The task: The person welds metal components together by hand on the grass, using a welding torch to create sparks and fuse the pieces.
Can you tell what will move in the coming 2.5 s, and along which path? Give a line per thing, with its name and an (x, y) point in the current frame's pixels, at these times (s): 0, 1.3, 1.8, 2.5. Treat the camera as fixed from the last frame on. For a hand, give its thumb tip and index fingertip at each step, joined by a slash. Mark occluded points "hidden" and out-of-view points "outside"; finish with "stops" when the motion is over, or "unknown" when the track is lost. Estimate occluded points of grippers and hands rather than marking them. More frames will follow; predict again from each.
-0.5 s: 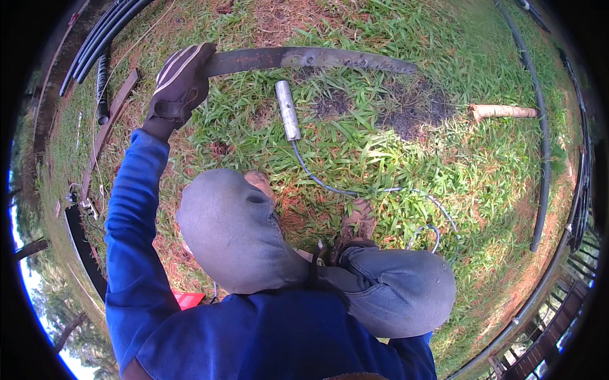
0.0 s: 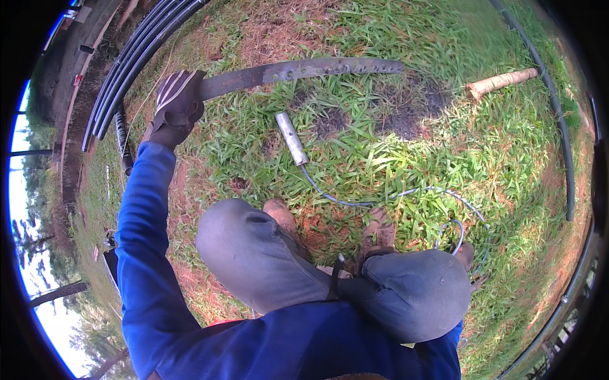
flat metal bar with holes: (297, 69) (319, 127) (299, 80) (283, 65)
left hand: (192, 94)/(201, 76) (262, 192)/(258, 183) (254, 195)/(249, 180) (246, 196)/(234, 174)
right hand: (453, 237)/(459, 244) (412, 207)/(415, 209) (408, 213)/(412, 215) (410, 214)/(412, 216)

